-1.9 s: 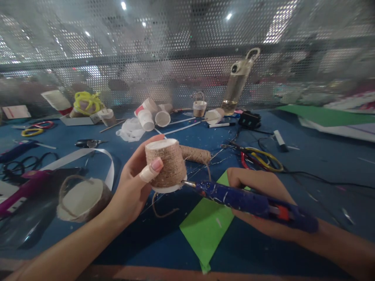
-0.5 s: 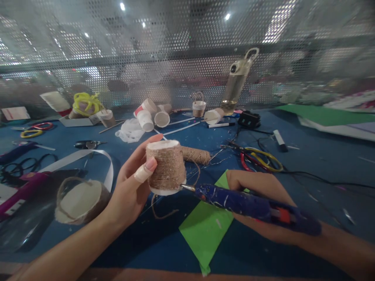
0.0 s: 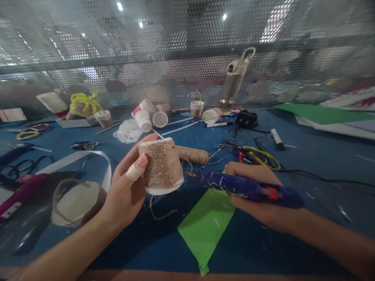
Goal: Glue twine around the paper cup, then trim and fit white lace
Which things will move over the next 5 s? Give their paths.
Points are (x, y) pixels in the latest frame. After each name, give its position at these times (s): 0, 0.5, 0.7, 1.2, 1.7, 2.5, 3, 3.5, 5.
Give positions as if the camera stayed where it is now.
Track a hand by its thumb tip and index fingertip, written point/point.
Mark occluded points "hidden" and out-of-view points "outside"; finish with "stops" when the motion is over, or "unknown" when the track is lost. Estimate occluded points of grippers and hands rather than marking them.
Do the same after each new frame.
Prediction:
twine-wrapped paper cup: (162, 166) (178, 175) (178, 175) (175, 171) (179, 175) (184, 175) (179, 170) (172, 165) (164, 163)
blue hot glue gun: (243, 187) (238, 179) (242, 180) (242, 163) (237, 162) (235, 161) (235, 169) (236, 175) (240, 204)
left hand: (145, 152)/(154, 138) (164, 160)/(172, 149) (164, 160)/(173, 150) (163, 158)/(167, 146) (167, 164)/(170, 149) (172, 165)/(175, 149) (173, 162)/(173, 146) (163, 152)/(174, 148) (161, 160)/(157, 141)
right hand: (229, 193)/(244, 195) (206, 191)/(216, 176) (207, 189)/(216, 180) (209, 180)/(215, 182) (207, 178)/(209, 175) (207, 174)/(211, 179) (205, 183)/(210, 179) (206, 188)/(212, 180) (230, 203)/(241, 200)

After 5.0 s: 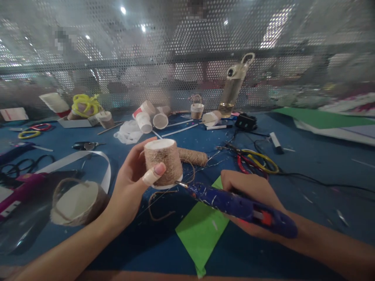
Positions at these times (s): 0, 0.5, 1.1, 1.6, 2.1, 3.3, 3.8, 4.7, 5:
twine-wrapped paper cup: (163, 164) (162, 164) (162, 164) (165, 165) (178, 172) (171, 165) (176, 169) (183, 171) (180, 173)
blue hot glue gun: (237, 206) (243, 205) (245, 200) (247, 182) hidden (238, 163) (234, 161) (231, 163) (231, 166)
left hand: (160, 161)/(157, 142) (157, 160)/(157, 141) (150, 155)/(159, 140) (154, 155)/(162, 142) (169, 160)/(179, 151) (166, 159)/(165, 146) (170, 162)/(171, 151) (172, 165)/(175, 151) (175, 168)/(177, 153)
right hand: (228, 205)/(238, 202) (226, 204)/(240, 203) (225, 197)/(240, 200) (217, 182)/(229, 186) unknown

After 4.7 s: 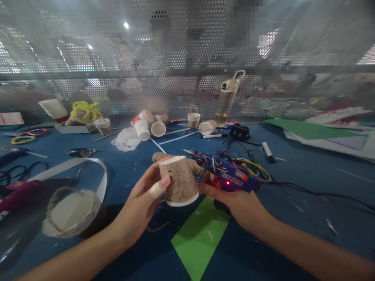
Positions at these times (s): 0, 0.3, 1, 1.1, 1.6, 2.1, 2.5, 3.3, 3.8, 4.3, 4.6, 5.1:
twine-wrapped paper cup: (179, 180) (176, 182) (171, 175) (170, 175) (167, 171) (158, 177) (157, 178) (161, 181) (159, 181) (156, 180) (156, 179) (168, 186)
blue hot glue gun: (226, 173) (225, 176) (258, 168) (275, 178) (241, 210) (239, 208) (234, 215) hidden hidden (233, 221) (229, 207) (226, 200)
left hand: (169, 174)/(173, 160) (172, 178)/(174, 162) (162, 169)/(168, 158) (161, 168)/(168, 156) (153, 165)/(163, 152) (153, 162)/(163, 155) (157, 166)/(163, 159) (170, 179)/(162, 165) (162, 173)/(160, 164) (158, 170)/(158, 165) (156, 167)/(159, 164) (165, 169)/(175, 166)
right hand: (198, 186)/(205, 188) (198, 186)/(203, 188) (209, 176)/(218, 175) (213, 182)/(223, 179) (212, 211)/(215, 212) (216, 211)/(227, 213) (221, 212)/(227, 218) unknown

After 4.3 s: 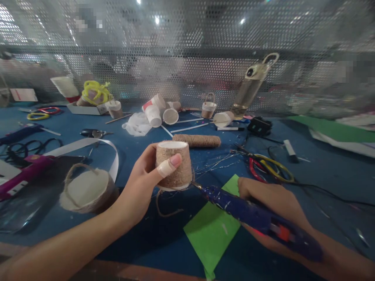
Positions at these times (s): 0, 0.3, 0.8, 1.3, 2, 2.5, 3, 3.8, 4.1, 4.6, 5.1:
twine-wrapped paper cup: (174, 165) (175, 165) (187, 174) (190, 175) (183, 169) (184, 172) (187, 172) (191, 175) (192, 175) (191, 169) (189, 171)
blue hot glue gun: (255, 218) (251, 202) (250, 195) (248, 186) (259, 197) (266, 186) (256, 173) (252, 172) (254, 173) (258, 174) (254, 186)
left hand: (178, 155)/(176, 151) (177, 152)/(177, 150) (187, 155)/(193, 154) (187, 154)/(196, 156) (184, 153)/(189, 154) (189, 160)/(187, 153) (188, 158)/(188, 153) (190, 161)/(193, 153) (191, 164)/(193, 154) (183, 152)/(190, 147) (191, 159)/(191, 151)
right hand: (243, 207)/(254, 213) (237, 201)/(252, 206) unknown

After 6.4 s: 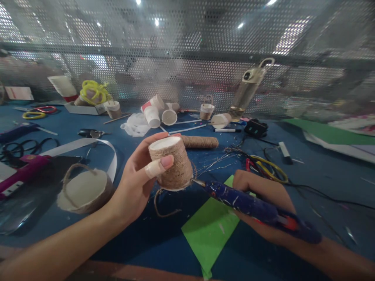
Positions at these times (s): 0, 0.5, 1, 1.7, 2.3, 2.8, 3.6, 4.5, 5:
twine-wrapped paper cup: (171, 163) (173, 163) (173, 162) (173, 164) (175, 166) (174, 166) (174, 167) (184, 170) (187, 177)
blue hot glue gun: (258, 209) (252, 220) (253, 207) (251, 210) (257, 220) (257, 215) (256, 214) (256, 182) (243, 199)
left hand: (174, 153)/(169, 137) (179, 160)/(170, 136) (172, 153)/(168, 131) (168, 151)/(170, 134) (172, 152)/(171, 144) (166, 150)/(169, 142) (166, 148)/(169, 143) (173, 152)/(181, 150) (181, 155)/(193, 156)
right hand: (231, 203)/(244, 206) (239, 209)/(248, 215) (233, 202)/(246, 206) (235, 203)/(246, 207) (234, 209)/(246, 212) (236, 207)/(249, 211) (234, 206)/(249, 212) (213, 188)/(221, 176) (213, 197)/(223, 196)

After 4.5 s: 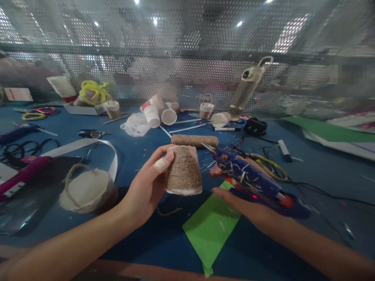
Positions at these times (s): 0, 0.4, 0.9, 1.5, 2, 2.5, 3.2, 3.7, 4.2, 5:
twine-wrapped paper cup: (184, 170) (188, 176) (188, 176) (191, 173) (194, 175) (182, 164) (180, 164) (185, 169) (191, 172) (190, 169)
blue hot glue gun: (255, 180) (243, 197) (238, 210) (242, 183) (244, 183) (250, 184) (265, 176) (256, 169) stops
left hand: (173, 152)/(181, 150) (181, 155)/(193, 156) (182, 156)/(193, 158) (181, 154)/(189, 154) (182, 155)/(192, 155) (173, 150)/(176, 149) (179, 152)/(178, 148) (180, 155)/(183, 150) (182, 156)/(185, 149) (177, 153)/(185, 149)
right hand: (214, 187)/(221, 176) (213, 196)/(223, 195) (214, 202)/(221, 200) (211, 180)/(219, 181) (216, 180)/(224, 179) (214, 184)/(219, 181) (220, 185)/(227, 182) (219, 176)/(224, 179) (218, 178)/(220, 176) (216, 175)/(219, 179)

